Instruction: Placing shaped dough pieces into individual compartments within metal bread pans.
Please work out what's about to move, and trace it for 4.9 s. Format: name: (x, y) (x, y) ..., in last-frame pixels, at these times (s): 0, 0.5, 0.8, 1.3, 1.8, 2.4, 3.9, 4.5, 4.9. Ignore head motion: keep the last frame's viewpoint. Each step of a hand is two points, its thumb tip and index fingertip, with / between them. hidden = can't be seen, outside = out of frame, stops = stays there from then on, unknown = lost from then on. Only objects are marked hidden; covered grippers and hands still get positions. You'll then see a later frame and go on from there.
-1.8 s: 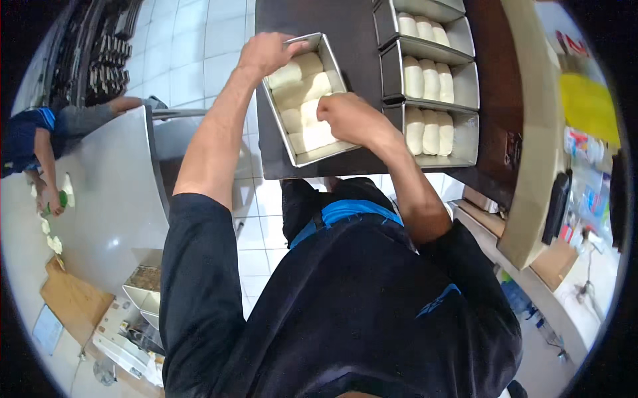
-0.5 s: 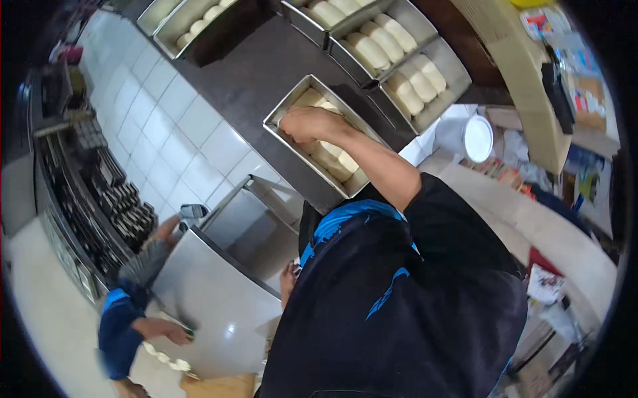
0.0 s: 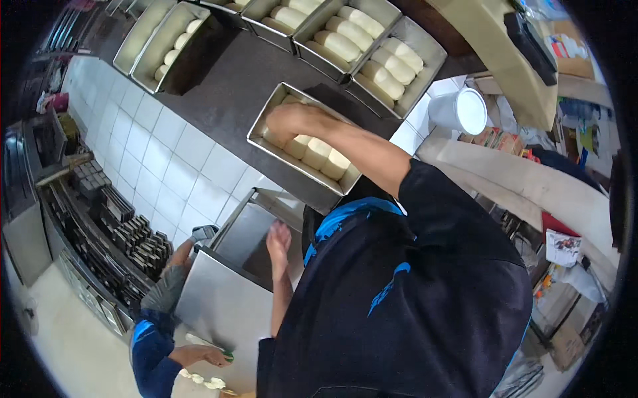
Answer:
left hand: (267, 233)/(276, 225) (259, 175)/(270, 174) (260, 181)/(274, 179) (258, 182)/(272, 180) (258, 182)/(272, 180) (255, 181)/(269, 180) stops
right hand: (286, 134)/(292, 133) (310, 139)/(313, 141) (300, 142)/(298, 144) (301, 131)/(302, 135) (319, 140)/(321, 141) (315, 160)/(319, 158) (337, 171)/(340, 168) (342, 166)/(346, 166) (339, 157)/(340, 156)

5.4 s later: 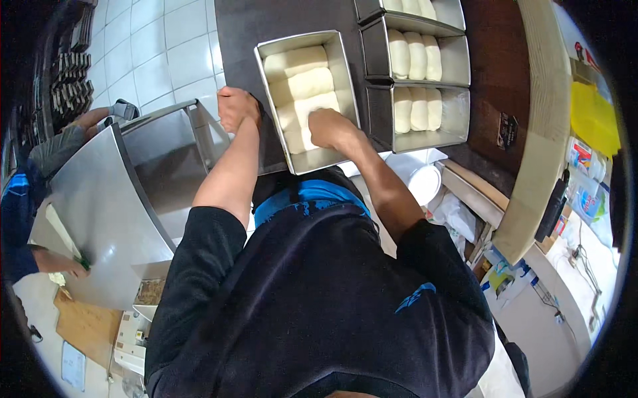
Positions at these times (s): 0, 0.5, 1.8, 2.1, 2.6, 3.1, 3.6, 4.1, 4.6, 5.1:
left hand: (220, 93)/(233, 101) (220, 92)/(231, 100) (206, 107)/(217, 104) (221, 216)/(225, 217) (250, 223)/(251, 219) (239, 217)/(241, 213) (232, 210)/(232, 206) (250, 229)/(244, 224) (239, 232)/(239, 226) (246, 231)/(242, 225)
right hand: (316, 124)/(316, 125) (316, 104)/(316, 106) (314, 114)/(317, 115) (284, 92)/(289, 96) (281, 92)/(284, 90) (295, 106)/(299, 100) (291, 111)/(294, 109) (292, 128)/(293, 123) (310, 127)/(309, 125) (317, 129)/(321, 127)

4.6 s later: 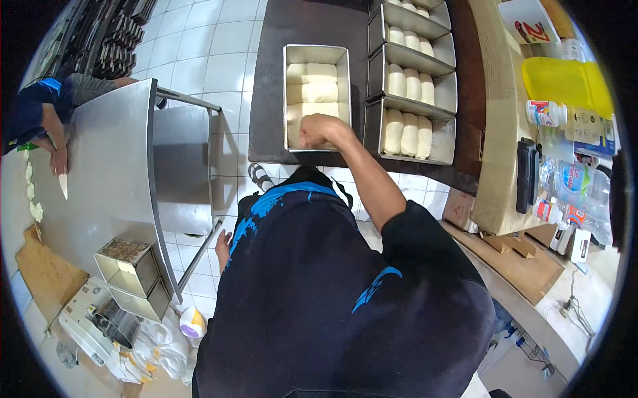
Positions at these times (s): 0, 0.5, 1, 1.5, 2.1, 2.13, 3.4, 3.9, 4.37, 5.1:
rectangular metal bread pan with dough rolls: (317, 98) (317, 98) (317, 98) (317, 98) (317, 98) (317, 98) (317, 98) (317, 98) (317, 98) (263, 127)
left hand: (222, 233)/(225, 230) (229, 233)/(227, 228) (238, 241)/(233, 235) (242, 249)/(236, 243) (234, 246)/(234, 238) (235, 248)/(235, 238) (246, 249)/(238, 242) (248, 249)/(241, 243) (227, 176)/(229, 168) (252, 148)/(255, 149)
right hand: (314, 135)/(313, 135) (320, 139)/(323, 139) (317, 127)/(320, 127) (303, 128)/(305, 127) (315, 105)/(318, 105) (315, 102)/(319, 103) (307, 79)/(310, 82) (321, 84)/(325, 87) (298, 76)/(299, 80) (360, 129)/(355, 128)

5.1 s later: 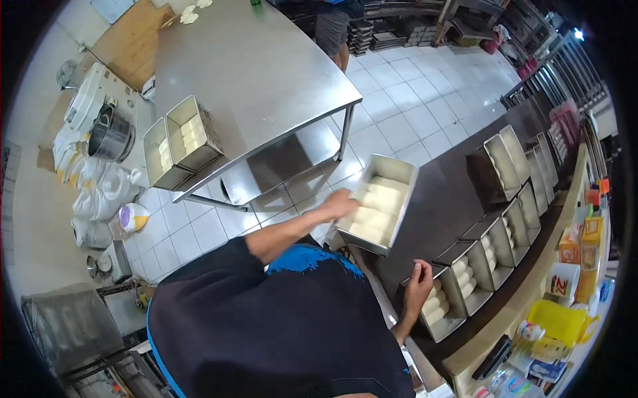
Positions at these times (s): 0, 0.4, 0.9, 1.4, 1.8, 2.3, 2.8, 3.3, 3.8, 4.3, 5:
rectangular metal bread pan with dough rolls: (379, 203) (262, 111) (232, 109) (226, 108) stops
rectangular metal bread pan with dough rolls: (498, 169) (498, 169) (498, 169) (498, 169) (498, 169) (495, 173) (476, 175) (424, 231) (426, 233) (420, 227) (420, 227)
left hand: (354, 204)/(349, 207) (245, 132)/(241, 135) (258, 135)/(258, 115) (238, 123)/(234, 107) (285, 158)/(290, 152) (269, 179)/(270, 174) (313, 164)/(317, 163) (424, 193)/(434, 184) (432, 188)/(436, 188) (432, 186)/(438, 184) (431, 180)/(436, 178)
right hand: (420, 265)/(416, 262) (430, 227)/(427, 224) (387, 227)/(385, 228) (383, 249)/(385, 247) (455, 251)/(457, 248) (477, 146)/(478, 152) (455, 191)/(456, 190) (404, 276)/(404, 271) (426, 226)/(424, 225) (416, 220)/(414, 221) (395, 215)/(396, 217)

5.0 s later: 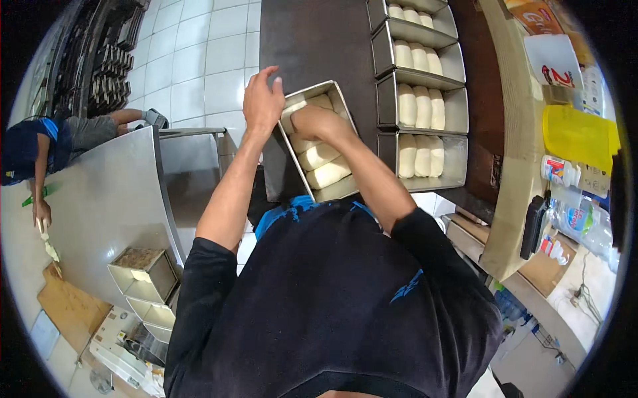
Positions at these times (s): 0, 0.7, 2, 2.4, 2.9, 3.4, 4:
right hand: (300, 126)/(304, 123) (301, 115)/(306, 112) (319, 142)/(319, 142) (310, 145)/(311, 145) (293, 141)/(296, 140) (318, 138)/(320, 139) (345, 151)/(347, 152)

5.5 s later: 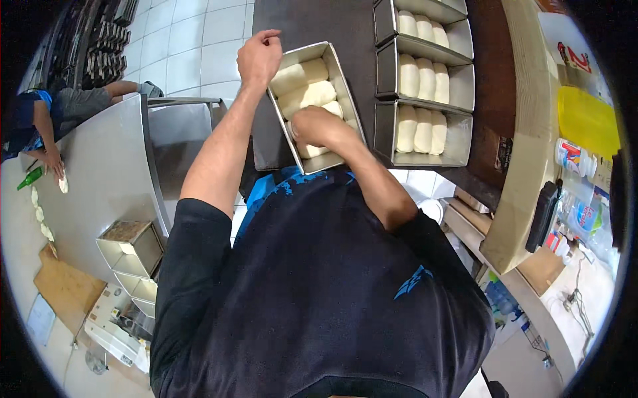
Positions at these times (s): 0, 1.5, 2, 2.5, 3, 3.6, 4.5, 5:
rectangular metal bread pan with dough rolls: (313, 107) (315, 104) (319, 101) (321, 104) (325, 107) (323, 105) (310, 112) (321, 78)
left hand: (270, 38)/(277, 33) (274, 41)/(280, 37) (276, 40)/(283, 36) (276, 40)/(284, 36) (277, 39)/(283, 35) (275, 40)/(282, 36) (332, 62)/(340, 47) (281, 78)/(268, 78)
right hand: (298, 134)/(303, 131) (320, 119)/(319, 120) (317, 112)/(319, 114) (313, 111)/(315, 110) (308, 86)/(315, 87) (295, 93)/(299, 95) (305, 110)/(307, 113) (364, 163)/(358, 163)

